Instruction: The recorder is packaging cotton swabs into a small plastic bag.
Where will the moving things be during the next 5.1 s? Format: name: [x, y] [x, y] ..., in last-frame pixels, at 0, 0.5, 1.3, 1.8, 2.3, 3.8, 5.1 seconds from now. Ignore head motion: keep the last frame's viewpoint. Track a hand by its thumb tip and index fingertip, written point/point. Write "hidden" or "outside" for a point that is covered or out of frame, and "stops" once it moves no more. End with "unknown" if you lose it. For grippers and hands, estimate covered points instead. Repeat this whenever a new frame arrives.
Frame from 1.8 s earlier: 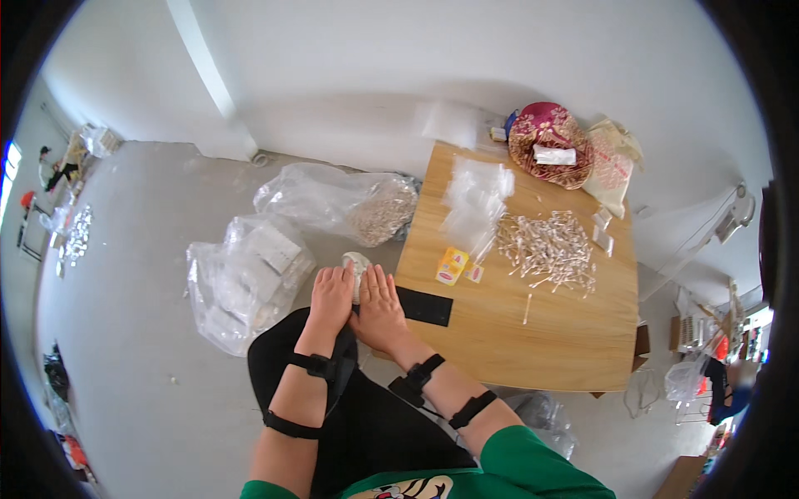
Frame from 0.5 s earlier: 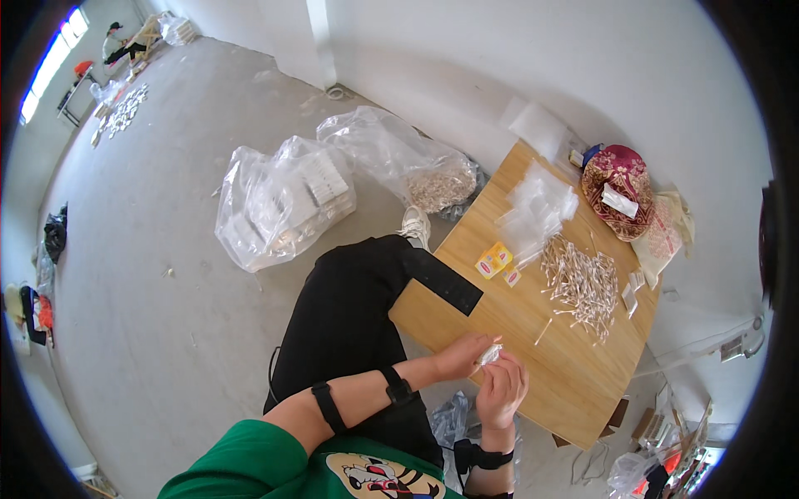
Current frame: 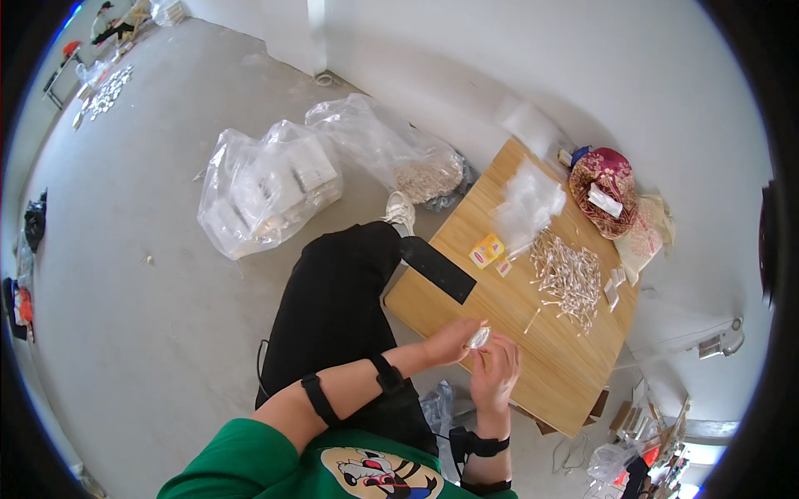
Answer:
small clear bag of cotton swabs: [478, 338] [476, 340] [471, 357] [474, 358] [472, 337] [454, 324] [439, 332]
left hand: [470, 345]/[489, 318] [467, 347]/[486, 318] [463, 376]/[471, 372] [461, 379]/[475, 376] [472, 344]/[473, 337] [452, 314]/[456, 315] [448, 309]/[444, 313]
right hand: [476, 352]/[483, 349] [473, 356]/[481, 352] [488, 361]/[496, 350] [492, 366]/[502, 359] [486, 338]/[490, 338] [462, 322]/[471, 325] [461, 319]/[460, 320]

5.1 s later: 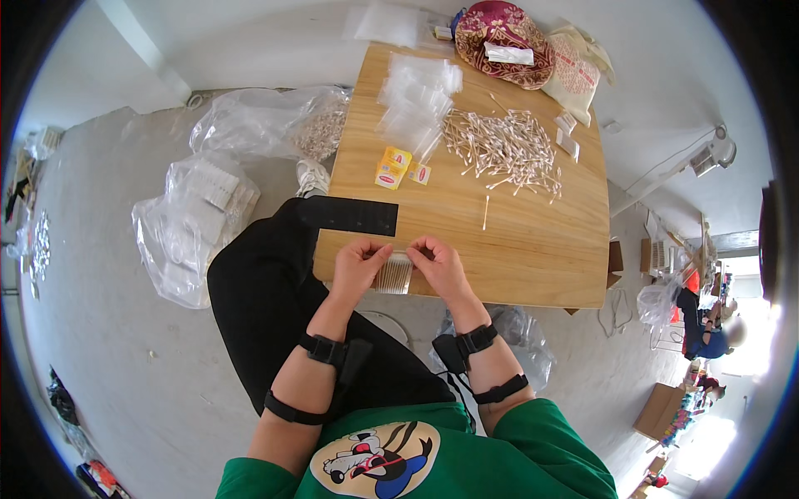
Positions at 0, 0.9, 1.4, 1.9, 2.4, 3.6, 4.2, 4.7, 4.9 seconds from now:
small clear bag of cotton swabs: [393, 273] [391, 277] [400, 265] [397, 250] [397, 249] [397, 250] [399, 250] [399, 250] [406, 250]
left hand: [389, 247]/[388, 252] [389, 250]/[387, 253] [389, 251]/[386, 253] [388, 253]/[383, 246] [385, 248]/[379, 241] [391, 250]/[396, 235] [389, 247]/[391, 244] [389, 246]/[384, 243] [404, 255]/[399, 244]

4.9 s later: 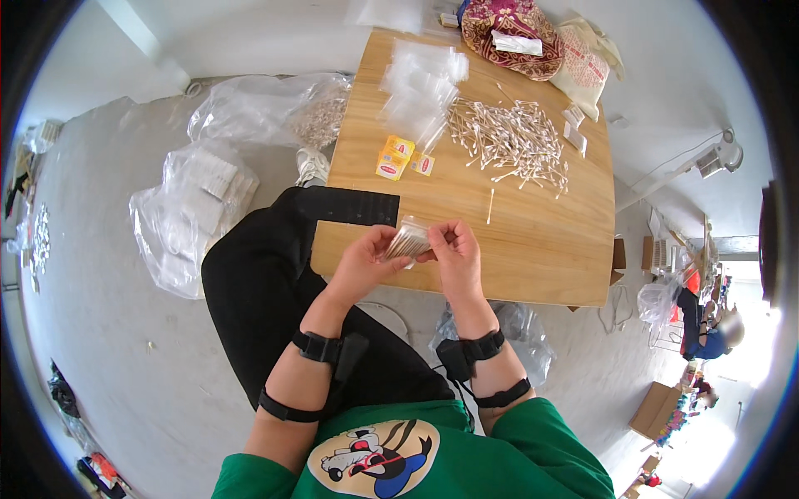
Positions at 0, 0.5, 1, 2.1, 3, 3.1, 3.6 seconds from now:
small clear bag of cotton swabs: [407, 243] [418, 263] [408, 272] [404, 282] [387, 234] stops
left hand: [404, 249]/[400, 237] [417, 277]/[411, 261] [407, 273]/[404, 262] [407, 282]/[404, 272] [400, 249]/[399, 252] stops
right hand: [427, 230]/[430, 231] [432, 252]/[441, 245] [434, 261]/[436, 257] [427, 271]/[427, 265] [408, 255]/[403, 247] stops

